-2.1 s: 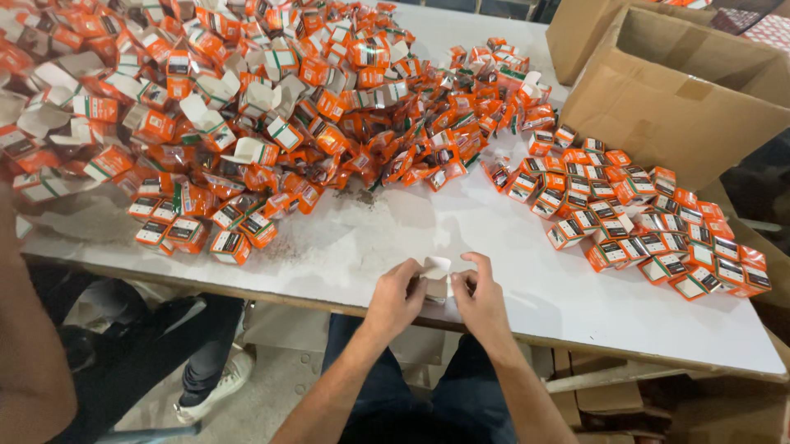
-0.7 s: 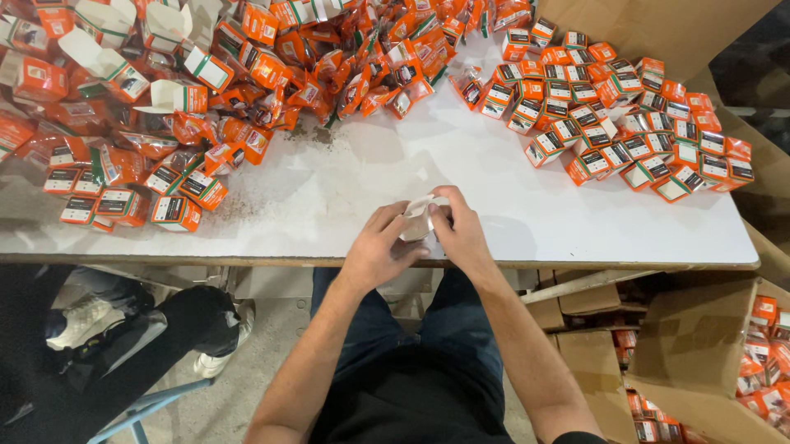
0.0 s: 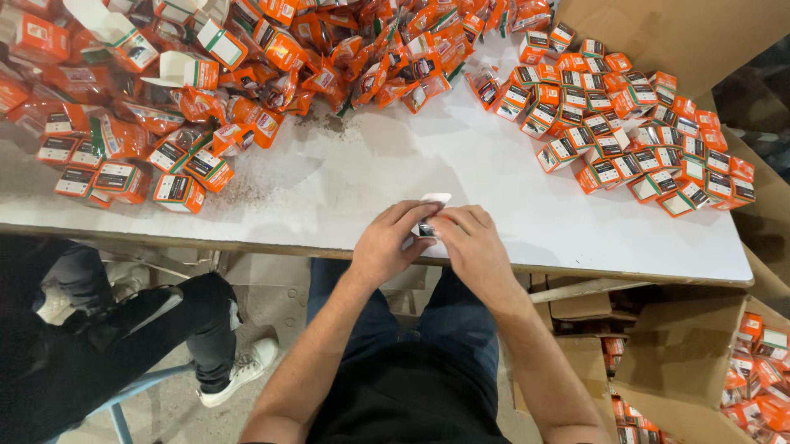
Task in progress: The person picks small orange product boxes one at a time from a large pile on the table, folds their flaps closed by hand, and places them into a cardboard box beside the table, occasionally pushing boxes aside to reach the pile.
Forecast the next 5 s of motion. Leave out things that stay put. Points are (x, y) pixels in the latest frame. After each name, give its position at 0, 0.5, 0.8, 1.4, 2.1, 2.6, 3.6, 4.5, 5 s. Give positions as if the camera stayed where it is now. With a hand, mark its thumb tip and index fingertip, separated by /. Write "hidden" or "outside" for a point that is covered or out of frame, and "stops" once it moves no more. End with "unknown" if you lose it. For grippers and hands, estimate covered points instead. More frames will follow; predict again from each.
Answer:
small orange product box: (428, 224) (426, 223) (425, 223) (429, 223) (427, 231) (428, 232) (513, 132) stops
small orange product box: hidden hidden hidden hidden hidden hidden (188, 13) (400, 225) (411, 223)
left hand: (431, 244)/(433, 202) (429, 243)/(423, 215) (422, 245)/(420, 215) (424, 245)/(427, 224) (417, 246)/(407, 229) (418, 249)/(418, 229) (237, 53)/(220, 15) (409, 244)/(395, 217) (405, 228)/(403, 222)
right hand: (441, 235)/(435, 222) (430, 226)/(432, 215) (429, 235)/(431, 212) (446, 237)/(455, 212) (426, 249)/(428, 220) (434, 242)/(427, 223) (319, 105)/(313, 53) (445, 228)/(440, 229) (427, 212)/(438, 203)

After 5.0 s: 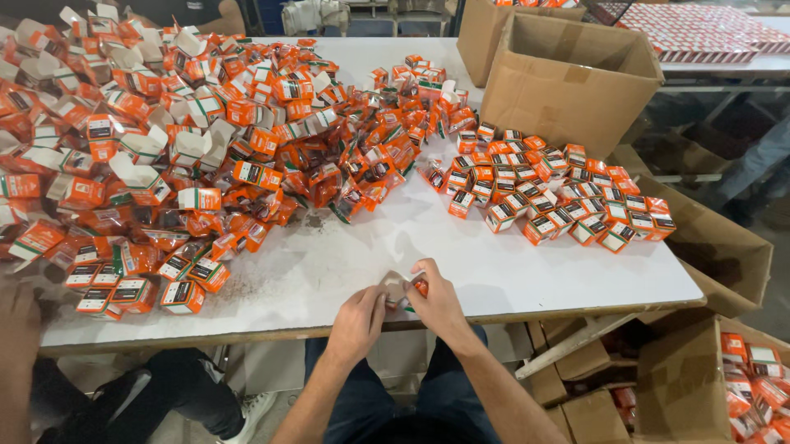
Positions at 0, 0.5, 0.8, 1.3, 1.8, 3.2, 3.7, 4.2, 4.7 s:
small orange product box: (393, 294) (394, 284) (396, 288) (395, 287) (402, 283) (410, 286) (411, 293) (407, 287) (444, 201)
left hand: (387, 298)/(385, 294) (384, 289)/(374, 288) (407, 304)/(384, 295) (407, 309)/(398, 267) (409, 306)/(402, 278) (409, 309)/(407, 291) (407, 311)/(397, 284) (401, 308)/(401, 290) (271, 167)/(237, 137)
right hand: (405, 282)/(414, 272) (411, 279)/(416, 275) (410, 287)/(415, 273) (415, 305)/(428, 286) (412, 308)/(406, 283) (422, 305)/(416, 286) (418, 306)/(413, 286) (428, 296)/(420, 275) (324, 219)/(325, 192)

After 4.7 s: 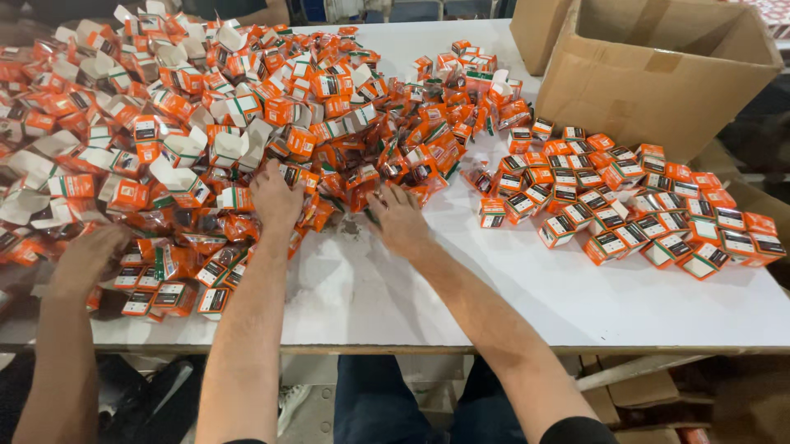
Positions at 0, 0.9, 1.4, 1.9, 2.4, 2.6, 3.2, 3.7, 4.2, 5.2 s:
small orange product box: (294, 178) (419, 273) (448, 328) (444, 315) (449, 306) (451, 306) (446, 297) (450, 307) stops
orange and clear plastic packet: (374, 205) (490, 318) (476, 329) (472, 313) (494, 325) (485, 305) (460, 300) (457, 313) (450, 312) hidden
left hand: (308, 168)/(274, 138) (427, 293)/(421, 269) (428, 355)/(442, 322) (422, 340)/(427, 319) (447, 330)/(442, 293) (452, 331)/(443, 289) (448, 334)/(449, 295) (452, 336)/(452, 288) (453, 336)/(446, 300) (443, 332)/(442, 313)
right hand: (360, 225)/(361, 197) (488, 301)/(483, 290) (451, 327)/(458, 305) (455, 307)/(459, 291) (481, 337)/(502, 294) (471, 326)/(492, 297) (471, 326)/(459, 303) (465, 310)/(465, 297) (457, 324)/(453, 305) (458, 325)/(454, 311)

